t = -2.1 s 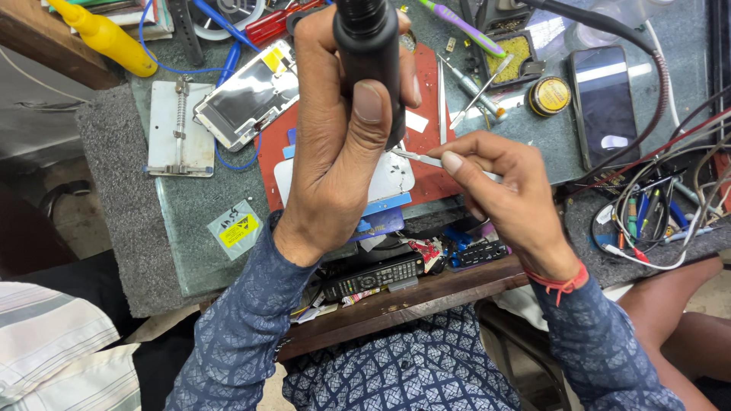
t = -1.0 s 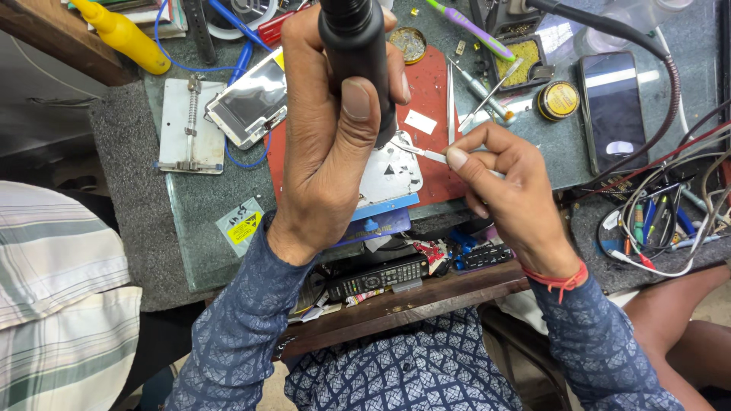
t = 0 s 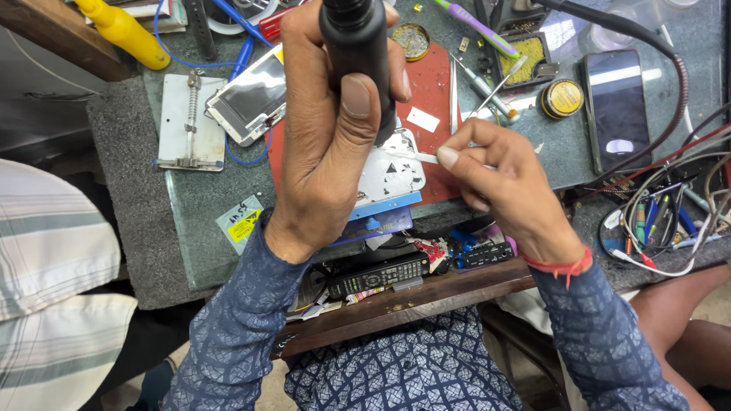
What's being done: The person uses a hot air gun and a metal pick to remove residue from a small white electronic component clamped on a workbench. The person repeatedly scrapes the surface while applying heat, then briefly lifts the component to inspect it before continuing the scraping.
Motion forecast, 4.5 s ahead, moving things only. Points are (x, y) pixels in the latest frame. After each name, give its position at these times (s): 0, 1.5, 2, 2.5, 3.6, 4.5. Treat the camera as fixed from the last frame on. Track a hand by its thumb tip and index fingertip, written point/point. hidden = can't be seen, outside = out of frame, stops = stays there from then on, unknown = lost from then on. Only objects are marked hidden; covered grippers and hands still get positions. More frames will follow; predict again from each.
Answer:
thin metal scraping pick: (427, 158) (429, 150) (429, 152) (428, 147) (412, 160) (428, 153)
left hand: (352, 99)/(370, 37) (362, 87)/(373, 36) (352, 96)/(367, 36) (350, 96)/(366, 37) (343, 100)/(357, 35) (345, 103)/(356, 41)
right hand: (443, 155)/(446, 160) (447, 147)/(450, 155) (447, 155)/(452, 160) (447, 141)/(449, 150) (428, 157)/(431, 160) (443, 154)/(452, 159)

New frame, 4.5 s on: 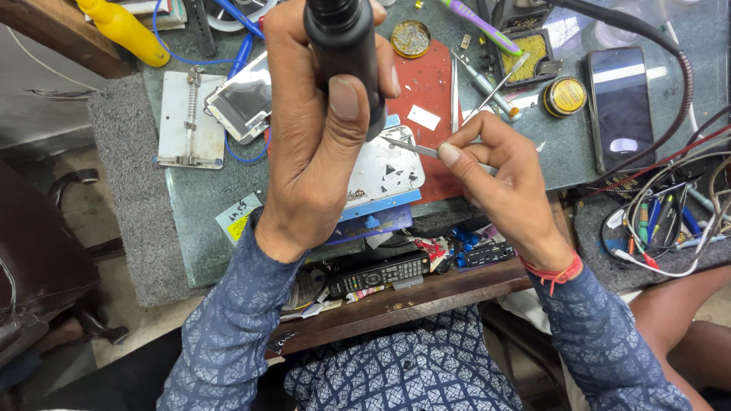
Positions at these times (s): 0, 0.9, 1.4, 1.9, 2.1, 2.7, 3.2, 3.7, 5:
black hot air gun: (344, 50) (347, 52) (348, 55) (343, 57) (338, 54) (348, 61) (384, 59) (384, 59) (388, 64)
thin metal scraping pick: (428, 152) (427, 153) (427, 154) (425, 153) (416, 164) (431, 194) (463, 149) (444, 143) (454, 145)
left hand: (342, 100)/(354, 37) (346, 94)/(360, 40) (344, 102)/(358, 41) (343, 99)/(355, 47) (333, 104)/(349, 42) (340, 112)/(355, 62) (366, 112)/(391, 57) (380, 108)/(396, 52) (382, 115)/(398, 56)
right hand: (444, 153)/(453, 158) (447, 149)/(450, 156) (444, 153)/(451, 157) (439, 150)/(448, 152) (439, 163)/(443, 167) (455, 197)/(461, 196) (486, 157)/(481, 150) (467, 148)/(455, 135) (476, 148)/(474, 138)

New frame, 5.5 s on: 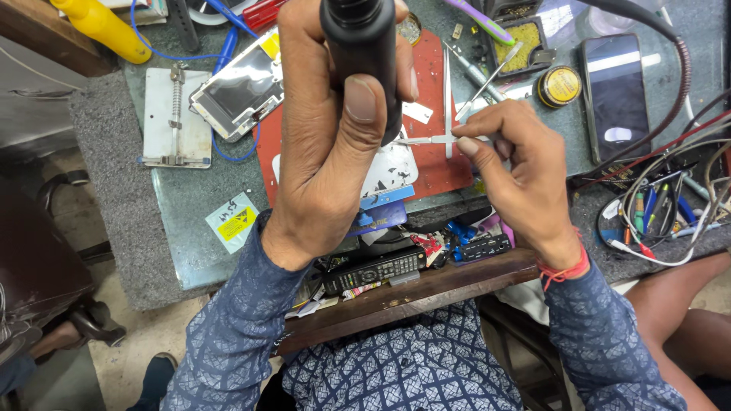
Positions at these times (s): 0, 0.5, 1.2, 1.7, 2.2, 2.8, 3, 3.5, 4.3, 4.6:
black hot air gun: (362, 51) (369, 55) (369, 53) (356, 60) (347, 60) (336, 62) (340, 63) (339, 62) outside (170, 1)
thin metal scraping pick: (442, 139) (432, 148) (434, 149) (433, 143) (423, 143) (425, 164) (429, 142) (433, 143) (428, 95) (437, 108)
left hand: (355, 101)/(375, 39) (364, 103)/(382, 43) (366, 100)/(380, 43) (357, 103)/(367, 47) (351, 105)/(360, 49) (336, 106)/(348, 46) (338, 114)/(352, 49) (336, 112)/(351, 47) (234, 70)/outside (176, 59)/outside
right hand: (465, 144)/(465, 133) (457, 151)/(451, 143) (457, 151)/(455, 145) (455, 146)/(453, 136) (443, 147)/(444, 140) (442, 162)/(447, 157) (454, 146)/(456, 138) (454, 147)/(458, 140) (461, 122)/(437, 95) (463, 136)/(448, 112)

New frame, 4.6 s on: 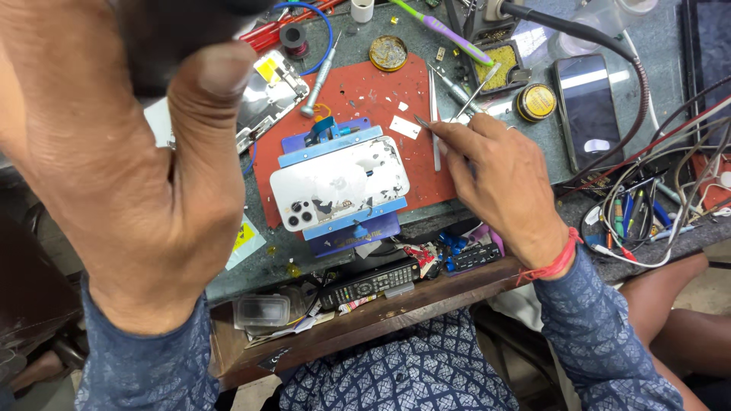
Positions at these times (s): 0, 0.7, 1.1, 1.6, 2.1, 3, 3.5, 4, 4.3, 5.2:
black hot air gun: (177, 29) (250, 86) (239, 90) (275, 82) (302, 34) (355, 36) (346, 37) (352, 42) (355, 48) (341, 46)
thin metal scraping pick: (425, 123) (397, 107) (405, 115) (418, 128) (434, 144) (402, 155) (406, 152) (402, 155) (402, 155) (400, 146)
left hand: (183, 81)/(93, 6) (257, 138)/(182, 52) (258, 140)/(201, 51) (294, 146)/(259, 53) (365, 133)/(354, 45) (344, 89)/(363, 52) (334, 90)/(355, 47) (345, 97)/(358, 54) (345, 106)/(358, 67) (336, 97)/(351, 52)
right hand: (450, 148)/(435, 127) (401, 109)/(412, 97) (431, 75)/(440, 62) (575, 21)/(584, 15) (458, 162)/(438, 139) (422, 159)/(405, 145) (417, 156)/(414, 150) (424, 159)/(416, 149) (427, 159)/(420, 152) (429, 149)/(416, 140)

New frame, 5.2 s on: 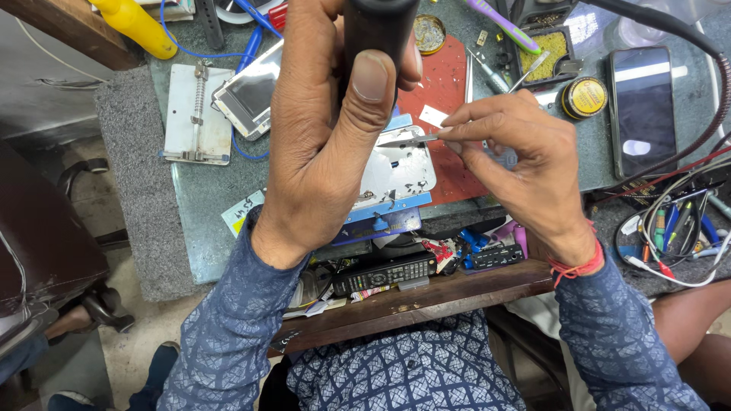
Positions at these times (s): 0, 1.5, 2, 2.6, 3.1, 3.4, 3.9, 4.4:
black hot air gun: (376, 29) (377, 33) (382, 37) (381, 37) (358, 46) (356, 49) stops
left hand: (366, 86)/(386, 36) (362, 99)/(383, 44) (364, 111)/(384, 42) (369, 100)/(380, 39) (346, 108)/(360, 43) (344, 109)/(356, 46) (337, 111)/(352, 45) (343, 105)/(354, 52)
right hand: (459, 143)/(446, 133) (452, 144)/(445, 133) (450, 146)/(446, 142) (451, 148)/(445, 145) (447, 143)/(445, 131) stops

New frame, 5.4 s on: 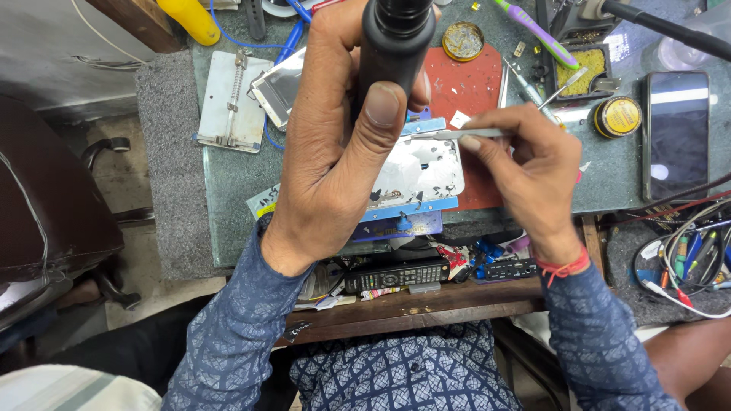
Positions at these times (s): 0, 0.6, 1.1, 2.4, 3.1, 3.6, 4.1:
black hot air gun: (393, 57) (400, 63) (402, 62) (398, 65) (405, 66) (373, 68) (371, 75)
thin metal scraping pick: (455, 135) (454, 136) (456, 134) (474, 168) (462, 179) (431, 199) (405, 225)
left hand: (377, 116)/(397, 55) (380, 125)/(404, 51) (383, 122)/(406, 56) (376, 126)/(404, 53) (387, 121)/(408, 49) (351, 135)/(370, 65) (350, 142)/(365, 73)
right hand: (471, 142)/(475, 127) (472, 137)/(471, 130) (471, 134)/(472, 130) (499, 179)/(494, 180) (483, 192)/(478, 191) (461, 218)/(464, 214) (429, 241)/(429, 231)

